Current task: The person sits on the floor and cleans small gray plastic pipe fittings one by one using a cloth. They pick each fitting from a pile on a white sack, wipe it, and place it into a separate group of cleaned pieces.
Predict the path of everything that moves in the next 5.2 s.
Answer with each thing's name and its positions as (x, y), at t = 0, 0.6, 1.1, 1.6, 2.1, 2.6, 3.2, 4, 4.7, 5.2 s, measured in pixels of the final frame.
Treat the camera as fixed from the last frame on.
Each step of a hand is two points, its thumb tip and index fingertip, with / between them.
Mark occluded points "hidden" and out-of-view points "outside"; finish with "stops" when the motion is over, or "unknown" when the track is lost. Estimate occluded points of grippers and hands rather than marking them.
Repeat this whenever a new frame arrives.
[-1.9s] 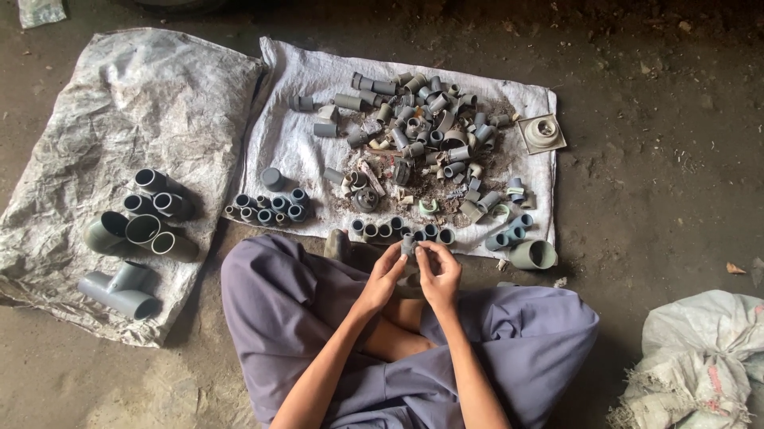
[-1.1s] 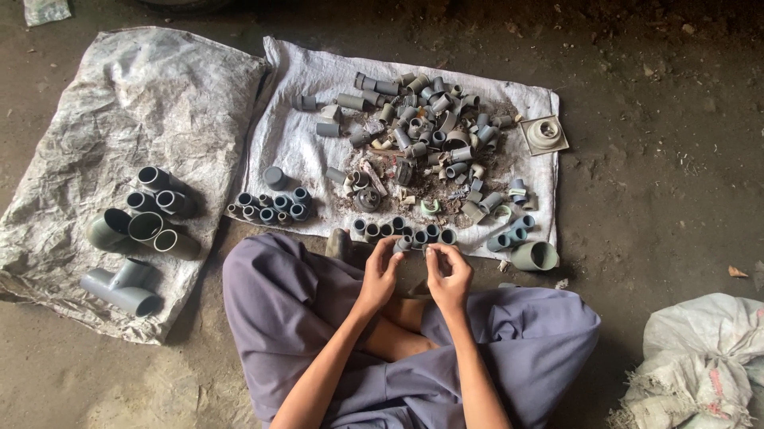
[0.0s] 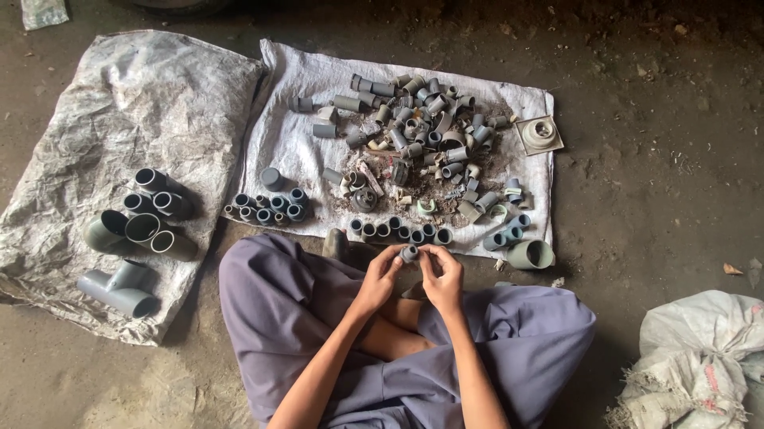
gray-brown cloth: (419, 279) (417, 272) (416, 278) (418, 275) (418, 278) (416, 275) (414, 278) (409, 275) (402, 249) (408, 242)
left hand: (402, 254)/(412, 245) (404, 255)/(402, 244) (399, 253)/(412, 247) (404, 255)/(398, 253) (401, 254)/(399, 258) (398, 249)/(404, 250) (412, 255)/(414, 244) (399, 251)/(407, 256) stops
right hand: (421, 252)/(417, 249) (416, 252)/(415, 248) (418, 254)/(416, 251) (417, 255)/(415, 253) (419, 258)/(415, 256) (425, 250)/(422, 245) (414, 251)/(411, 247) (414, 252)/(415, 251) (409, 259)/(409, 253) (409, 265)/(409, 252)

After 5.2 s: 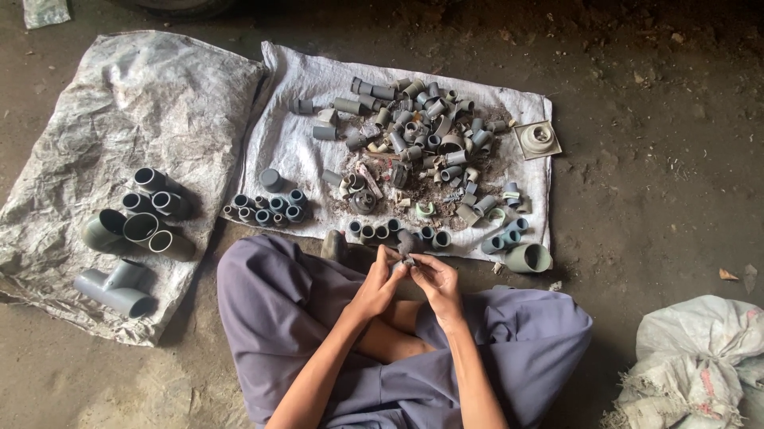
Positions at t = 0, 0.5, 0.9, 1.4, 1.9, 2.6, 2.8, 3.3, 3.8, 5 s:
small gray pipe fitting: (403, 263) (400, 262) (400, 261) (403, 265) (401, 264) (401, 259) (403, 258) (402, 266) (403, 257) (393, 245)
gray-brown cloth: (407, 244) (406, 245) (411, 258) (402, 242) (408, 244) (412, 246) (413, 243) (407, 242) (414, 242) (416, 275)
left hand: (404, 264)/(402, 260) (404, 264)/(401, 258) (402, 265)/(399, 258) (402, 266)/(401, 266) (389, 258)/(391, 268) (392, 253)/(399, 258) (400, 262)/(407, 251) (399, 250)/(400, 274) (403, 258)/(407, 251) (391, 249)/(390, 238)
right hand: (408, 267)/(408, 255) (414, 263)/(415, 250) (408, 262)/(411, 263) (410, 263)/(408, 268) (408, 271)/(413, 270) (407, 264)/(417, 259) (415, 261)/(417, 261) (406, 269)/(412, 260) (415, 260)/(421, 258) (407, 259)/(419, 259)

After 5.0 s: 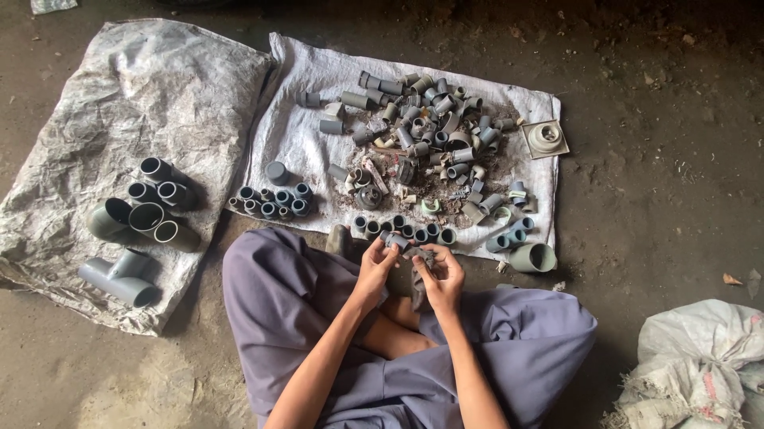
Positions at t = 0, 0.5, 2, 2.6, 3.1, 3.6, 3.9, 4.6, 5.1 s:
gray-brown cloth: (420, 274) (425, 273) (427, 268) (407, 276) (416, 270) (407, 273) (402, 277) (407, 312) (403, 304)
right hand: (413, 257)/(424, 258) (424, 253)/(432, 254) (417, 256)/(421, 249) (406, 261)/(405, 254) (414, 258)/(417, 256) (407, 260)/(405, 251) (409, 263)/(403, 248) (405, 273)/(399, 266) (397, 270)/(391, 263)

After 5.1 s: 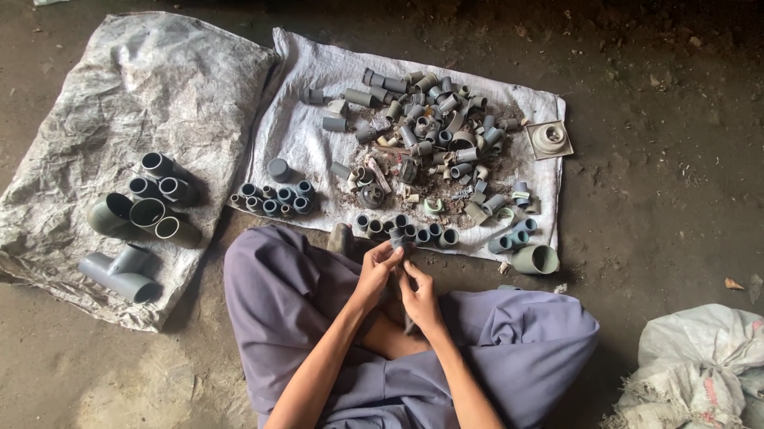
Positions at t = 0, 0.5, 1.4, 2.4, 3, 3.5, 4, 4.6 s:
small gray pipe fitting: (398, 240) (407, 241) (402, 240) (412, 242) (400, 243) (410, 247) (417, 252) (419, 250)
gray-brown cloth: (405, 304) (406, 307) (404, 303) (407, 306) (405, 311) (430, 289) stops
right hand: (399, 269)/(393, 263) (410, 268)/(404, 256) (404, 270)/(397, 271) (411, 266)/(406, 264) (410, 275)/(405, 267) (436, 255)/(435, 238) (429, 256)/(428, 252) (428, 255)/(428, 242)

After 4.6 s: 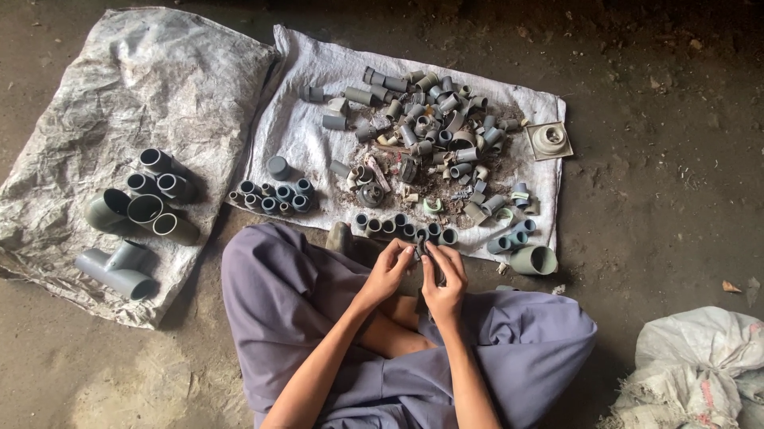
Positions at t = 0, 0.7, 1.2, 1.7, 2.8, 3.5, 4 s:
small gray pipe fitting: (418, 250) (417, 255) (419, 258) (410, 267) (252, 204) (237, 175) (248, 182)
left hand: (411, 248)/(417, 252) (412, 252)/(412, 256) (411, 250)/(410, 262) (411, 260)/(406, 261) (259, 212)/(251, 198) (232, 174)/(233, 174) (235, 187)/(249, 181)
right hand: (427, 255)/(427, 243) (424, 259)/(414, 245) (423, 266)/(418, 252) (419, 268)/(409, 262) (453, 246)/(438, 254) (438, 247)/(429, 233) (436, 245)/(427, 232)

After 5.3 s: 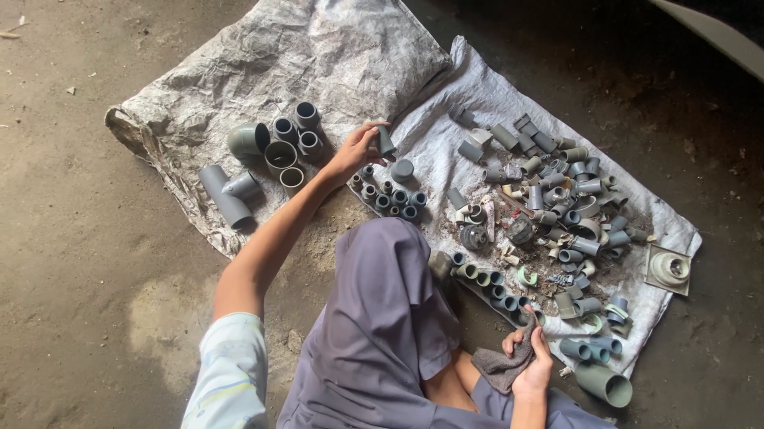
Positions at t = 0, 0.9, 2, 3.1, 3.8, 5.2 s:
small gray pipe fitting: (384, 141) (519, 307) (584, 349) (622, 362) (635, 365) (635, 365)
gray-brown cloth: (501, 362) (498, 341) (524, 327) (531, 338) (534, 340) (519, 340)
greenish-gray pipe coupling: (566, 305) (566, 305) (566, 305) (566, 305) (566, 305) (513, 306)
left hand: (376, 129)/(390, 125) (507, 320)/(520, 297) (520, 342)/(502, 336) (536, 351)/(513, 339) (526, 349)/(523, 336) (537, 330)/(539, 323)
right hand: (536, 328)/(528, 308) (516, 318)/(528, 304) (560, 339)/(577, 340) (606, 362)/(623, 353) (560, 314)/(564, 302) (526, 330)/(538, 322)

